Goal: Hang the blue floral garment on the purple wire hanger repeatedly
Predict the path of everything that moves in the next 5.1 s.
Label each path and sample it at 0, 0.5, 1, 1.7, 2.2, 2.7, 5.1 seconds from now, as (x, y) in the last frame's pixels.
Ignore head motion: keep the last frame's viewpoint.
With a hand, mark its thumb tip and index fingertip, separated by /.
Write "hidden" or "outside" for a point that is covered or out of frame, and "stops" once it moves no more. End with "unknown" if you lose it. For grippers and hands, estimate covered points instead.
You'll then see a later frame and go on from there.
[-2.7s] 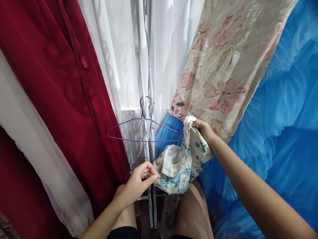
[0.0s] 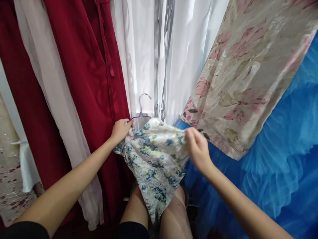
blue floral garment: (155, 159) (79, 206) (171, 178) (151, 177) (154, 174) (155, 174) (177, 174)
purple wire hanger: (141, 118) (110, 151) (183, 130) (165, 135) (168, 133) (165, 129) (165, 129)
left hand: (134, 119)/(128, 129) (144, 124)/(145, 143) unknown
right hand: (187, 134)/(185, 143) (168, 160)/(165, 153) (221, 145)/(219, 146) (197, 178)/(195, 181) (163, 189)/(164, 205) (171, 188)/(174, 204) (197, 190)/(195, 193)

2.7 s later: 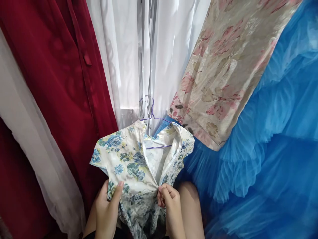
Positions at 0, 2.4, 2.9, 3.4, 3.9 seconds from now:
blue floral garment: (142, 173) (164, 170) (166, 189) (161, 204) (140, 171)
right hand: (158, 184)/(160, 200) (183, 182)/(181, 185) (148, 199)/(141, 193) (173, 183)/(169, 189) (166, 144)/(164, 142)

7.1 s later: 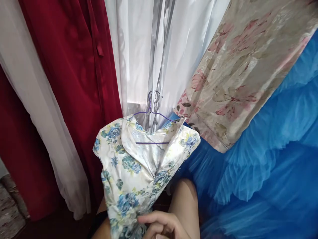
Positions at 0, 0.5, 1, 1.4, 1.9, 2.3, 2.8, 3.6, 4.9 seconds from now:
blue floral garment: hidden (135, 167) (139, 168) (148, 156) (143, 155) (145, 160) (144, 147) (170, 204) (148, 154)

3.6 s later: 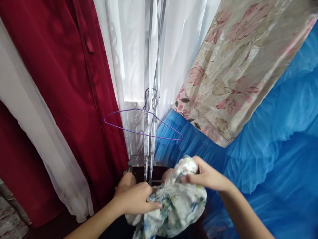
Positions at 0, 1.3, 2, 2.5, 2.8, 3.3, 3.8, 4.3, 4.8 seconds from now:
blue floral garment: (174, 202) (148, 153) (73, 202) (152, 166) (141, 160) (141, 165) (143, 163) (152, 152) (150, 156)
purple wire hanger: (144, 121) (144, 121) (87, 142) (173, 119) (158, 112) (157, 122) (152, 125) stops
left hand: (160, 201)/(151, 203) (121, 113)/(118, 116) (115, 112)/(120, 131) (122, 134)/(137, 139) (118, 145)/(120, 137) (125, 171)/(123, 164) (119, 181)/(108, 175) (155, 187)/(156, 185) (157, 195)/(158, 197)
right hand: (181, 180)/(184, 179) (179, 131)/(176, 132) (146, 168)/(143, 137) (204, 133)/(202, 137) (190, 119)/(189, 125) (166, 167)/(165, 170) (160, 180)/(157, 190) (154, 187)/(153, 197) (158, 122)/(155, 129)

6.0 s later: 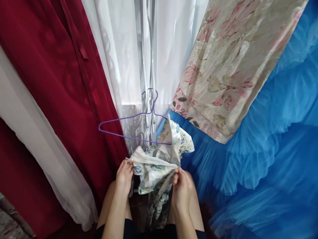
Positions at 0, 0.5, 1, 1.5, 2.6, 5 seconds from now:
blue floral garment: (160, 166) (167, 191) (176, 211) (144, 160) (150, 161) hidden
left hand: (128, 158)/(128, 161) (157, 178)/(161, 179) unknown
right hand: (177, 168)/(172, 172) (156, 201)/(154, 210) (203, 208)/(203, 202) (167, 142)/(167, 146) unknown

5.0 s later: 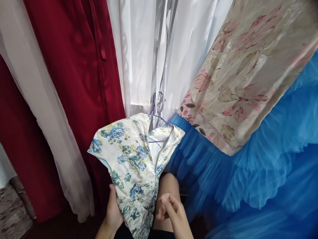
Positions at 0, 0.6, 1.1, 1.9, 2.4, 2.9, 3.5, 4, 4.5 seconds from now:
blue floral garment: hidden (141, 165) (146, 157) (149, 156) (152, 149) (160, 172) (169, 192) (156, 206) (168, 175)
right hand: (162, 194)/(158, 203) (157, 188)/(160, 202) (154, 151)/(154, 160) (153, 137)/(154, 143) (149, 160)/(153, 166) (173, 179)/(175, 194) (174, 188)/(170, 198) unknown

